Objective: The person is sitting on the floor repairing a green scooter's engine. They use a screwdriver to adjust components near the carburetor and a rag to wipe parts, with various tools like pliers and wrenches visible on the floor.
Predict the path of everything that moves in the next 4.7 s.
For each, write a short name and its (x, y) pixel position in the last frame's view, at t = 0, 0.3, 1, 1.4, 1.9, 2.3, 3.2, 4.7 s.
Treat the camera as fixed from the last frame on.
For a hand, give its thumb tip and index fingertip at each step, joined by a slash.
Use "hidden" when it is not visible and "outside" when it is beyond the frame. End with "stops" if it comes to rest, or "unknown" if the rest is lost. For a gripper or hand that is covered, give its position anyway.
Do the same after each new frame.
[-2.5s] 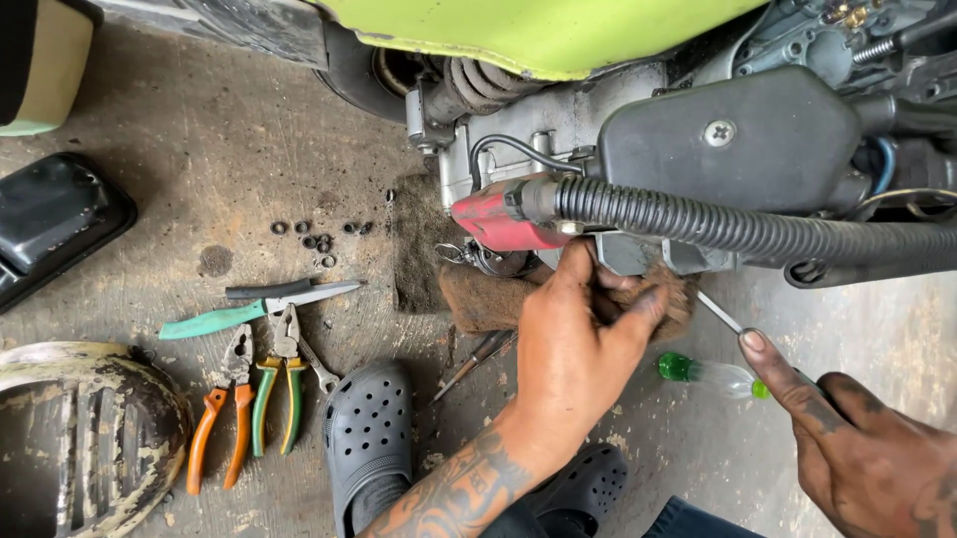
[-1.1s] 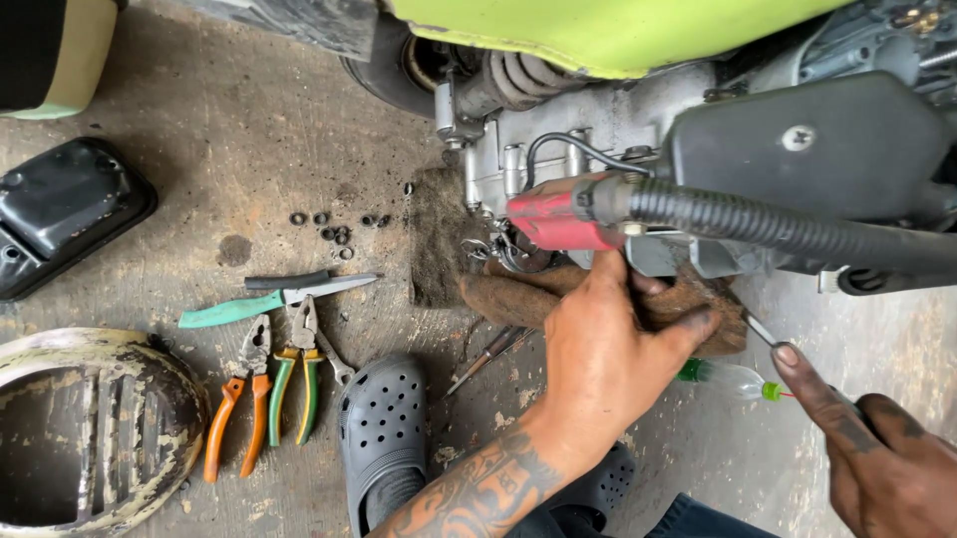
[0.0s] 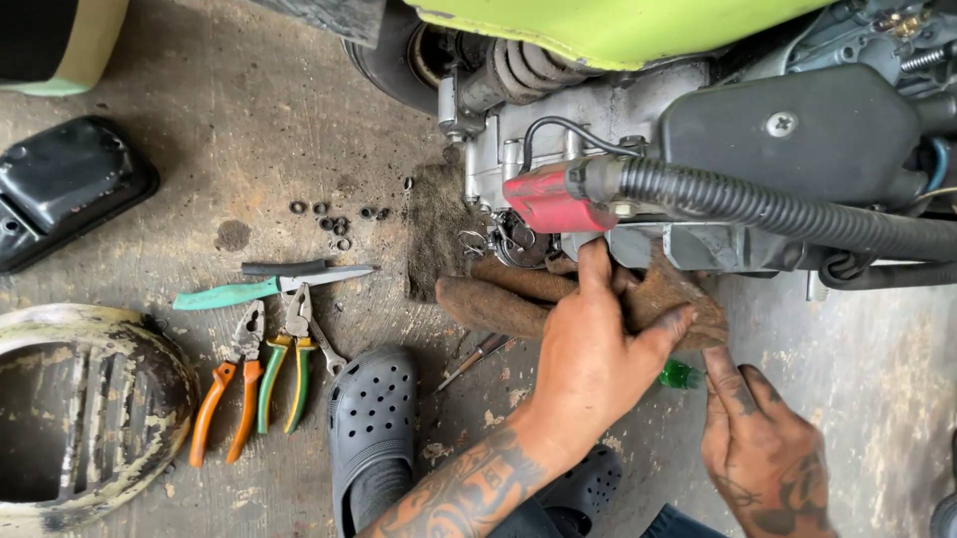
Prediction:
green-handled flat screwdriver: (702, 379) (687, 387) hidden hidden (692, 362) (693, 364) (690, 363) (678, 356)
left hand: (680, 318)/(613, 265) (695, 325)/(613, 267) (684, 314)/(635, 270) (673, 296)/(634, 262) (649, 286)/(636, 255) (648, 280)/(650, 266) (657, 296)/(652, 283) (634, 309)/(647, 298)
right hand: (717, 390)/(717, 346) (679, 393)/(697, 365) (669, 378)/(691, 350) (674, 374)/(701, 341) (685, 374)/(707, 336) (685, 372)/(707, 333) (687, 374)/(703, 334) (671, 367)/(692, 330)

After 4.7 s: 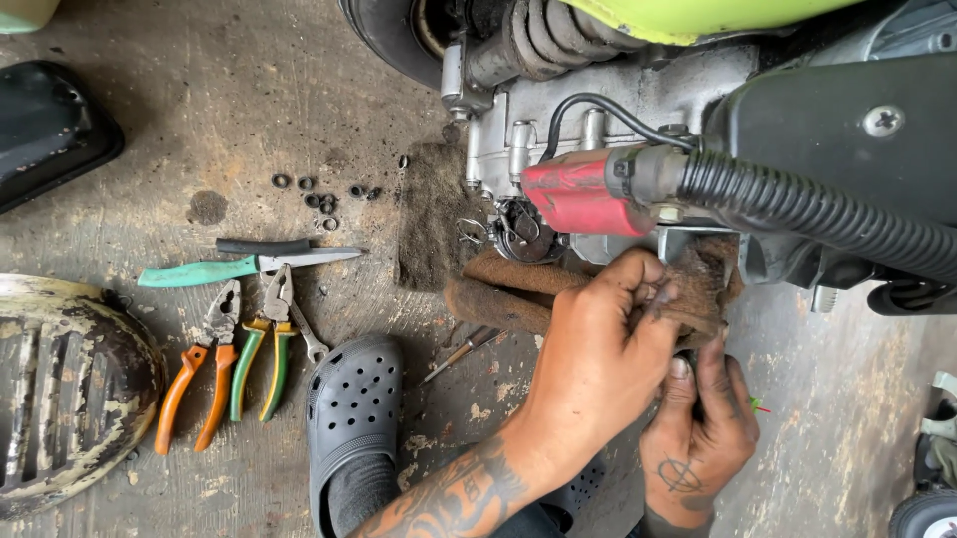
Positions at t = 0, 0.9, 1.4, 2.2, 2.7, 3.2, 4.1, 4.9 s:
brown rag: (541, 288) (574, 312) (569, 308) (596, 304) (603, 302) (637, 293) (642, 280) (606, 314)
green-handled flat screwdriver: (688, 356) (714, 393) (705, 387) (746, 323) (741, 324) (682, 305) (664, 324) (659, 436)
left hand: (656, 312)/(669, 300) (681, 365)/(701, 321) (674, 349)/(696, 319) (694, 327)/(718, 314) (692, 327)/(708, 320) (672, 322)/(686, 298) (676, 309)/(682, 279) (704, 354)/(723, 350)
right hand: (680, 366)/(706, 329) (702, 409)/(729, 372) (694, 403)/(720, 361) (754, 406)/(754, 343) (782, 405)/(763, 336) (703, 367)/(705, 321) (653, 352)/(676, 306) (669, 404)/(708, 358)

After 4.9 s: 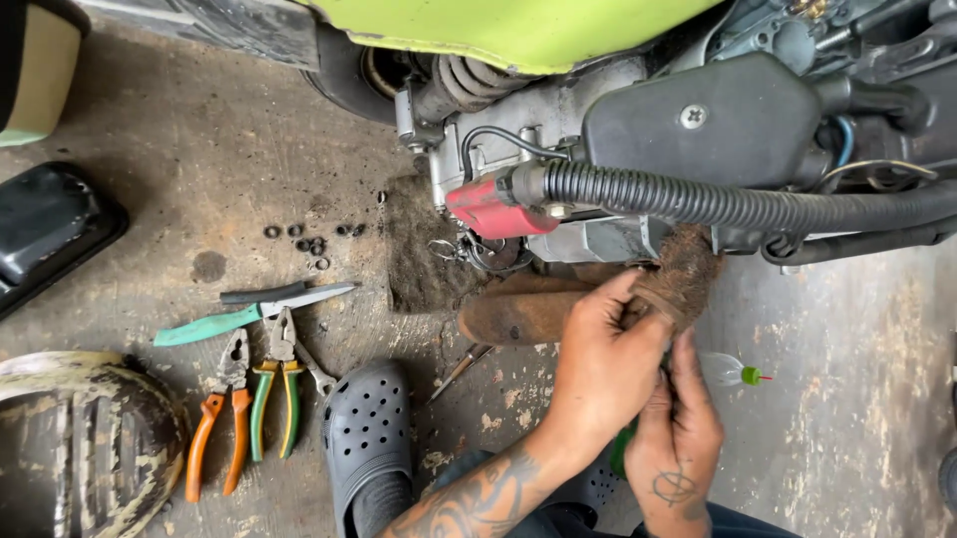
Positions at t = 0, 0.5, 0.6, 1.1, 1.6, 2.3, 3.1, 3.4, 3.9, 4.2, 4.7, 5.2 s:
brown rag: (568, 299) (571, 302) (570, 302) (572, 297) (559, 296) (555, 310) outside outside outside outside outside outside
green-handled flat screwdriver: (643, 411) (678, 392) (679, 382) (670, 381) (678, 384) (751, 422) (943, 515) outside outside outside outside outside
left hand: (659, 323)/(675, 317) (661, 333)/(670, 340) (661, 326)/(674, 327) (667, 327)/(689, 307) (644, 322)/(664, 299) (684, 376)/(719, 335) outside outside outside outside outside outside
right hand: (649, 380)/(679, 331) (660, 377)/(688, 334) (655, 370)/(688, 328) (673, 379)/(707, 328) (675, 424)/(685, 369) (744, 418)/(719, 386) (897, 495)/(902, 484) outside outside outside outside outside/(925, 492)

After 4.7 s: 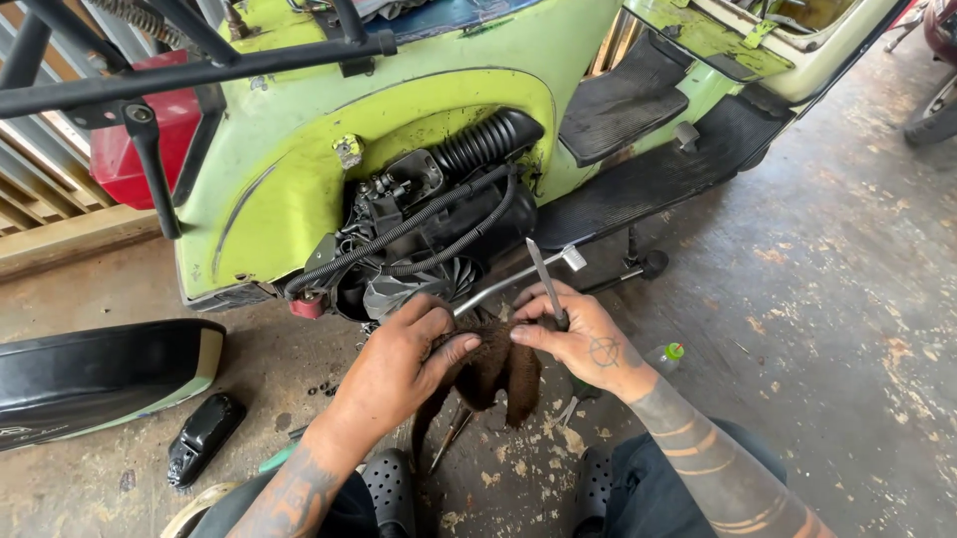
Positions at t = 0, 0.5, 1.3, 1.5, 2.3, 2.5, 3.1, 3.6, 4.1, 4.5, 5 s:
brown rag: (490, 366) (483, 367) (444, 332) (388, 346) (350, 347) (352, 349) (361, 338) (378, 347) (365, 349) stops
green-handled flat screwdriver: (558, 314) (559, 321) (517, 327) (504, 310) (488, 393) (473, 373) (487, 354) (489, 344) (482, 339) (475, 339) (488, 341)
left hand: (476, 341)/(447, 347) (463, 356)/(447, 343) (406, 316)/(406, 312) (402, 304)/(394, 296) (403, 303)/(392, 295) (407, 304)/(396, 294) (417, 304)/(407, 294) (434, 323)/(426, 308) (417, 318)/(407, 303) (411, 317)/(403, 304) (424, 322)/(416, 306)
right hand: (513, 334)/(515, 325) (520, 327)/(516, 327) (496, 329)/(496, 319) (489, 302)/(490, 300) (482, 409)/(480, 390) (468, 387)/(470, 364) (481, 368)/(486, 345) (484, 354)/(484, 337) (478, 354)/(480, 332) (471, 351)/(472, 330) (486, 353)/(487, 332)

